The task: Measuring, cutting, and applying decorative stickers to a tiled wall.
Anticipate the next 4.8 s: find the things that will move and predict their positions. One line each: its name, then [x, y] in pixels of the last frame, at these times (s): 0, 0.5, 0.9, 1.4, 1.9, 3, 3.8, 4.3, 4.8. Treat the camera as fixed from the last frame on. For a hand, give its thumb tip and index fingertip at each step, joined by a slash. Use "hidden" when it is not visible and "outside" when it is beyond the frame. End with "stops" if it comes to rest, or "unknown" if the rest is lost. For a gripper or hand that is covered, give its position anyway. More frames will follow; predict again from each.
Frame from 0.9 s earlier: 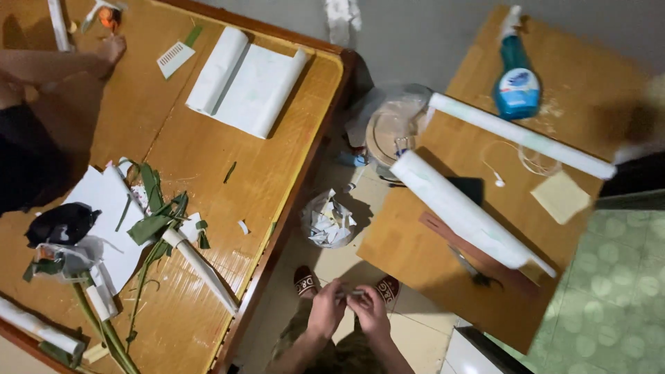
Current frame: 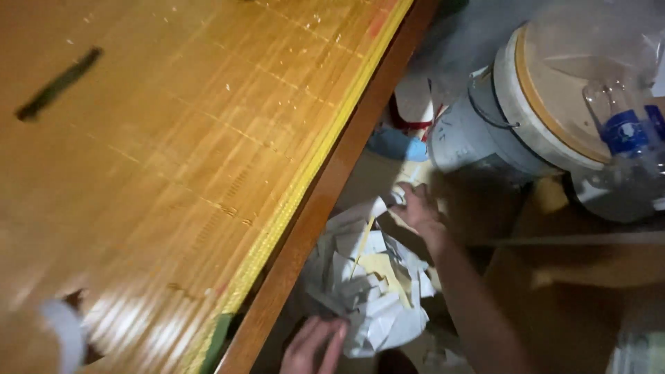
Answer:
white plastic trash bag of paper scraps: [369, 283] [369, 283] [362, 295] [378, 318] [376, 309] [381, 316] [384, 310] [381, 317] [373, 307]
small white paper scrap: [399, 194] [388, 178] [355, 238] hidden hidden hidden hidden hidden hidden
left hand: [341, 331]/[348, 329] [310, 299]/[317, 287] [329, 266]/[319, 245] [324, 295]/[331, 289] [334, 329]/[331, 329] [319, 295]/[307, 271] [330, 307]/[327, 290] [354, 364]/[349, 355] [343, 333]/[313, 292]
right hand: [392, 208]/[398, 186] [388, 177]/[398, 166] [351, 248]/[347, 232] [346, 290]/[335, 280] [345, 289]/[334, 265] [377, 309]/[350, 295] [327, 305]/[323, 273] [338, 301]/[326, 284] [336, 315]/[323, 306]

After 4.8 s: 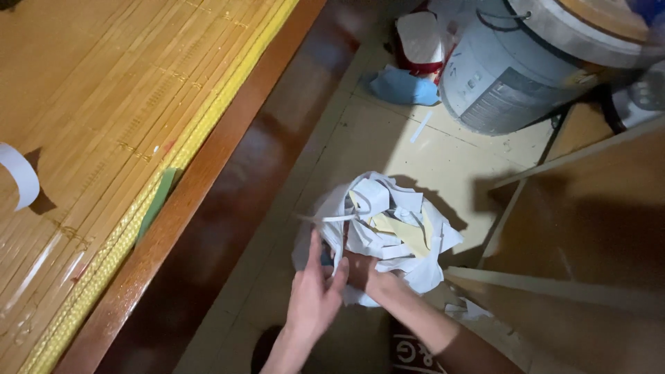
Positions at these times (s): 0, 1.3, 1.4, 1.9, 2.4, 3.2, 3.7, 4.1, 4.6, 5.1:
white plastic trash bag of paper scraps: [376, 237] [378, 250] [375, 248] [383, 251] [379, 253] [367, 250] [371, 249] [374, 246] [369, 248] [357, 243]
left hand: [345, 264]/[314, 227] [348, 256]/[367, 256] [365, 255]/[384, 249] [341, 240]/[349, 252] [329, 234]/[335, 259] [375, 292]/[364, 272] [318, 260]/[313, 277] [315, 257]/[307, 283] [317, 264]/[315, 257] [62, 211]/[51, 176]
right hand: [342, 256]/[328, 248] [341, 271]/[333, 245] [341, 265]/[334, 243] [375, 303]/[361, 288] [353, 248]/[352, 203] [345, 252]/[352, 242] [370, 249]/[344, 223] [369, 301]/[369, 284] [373, 288]/[358, 279] [357, 277]/[355, 269]

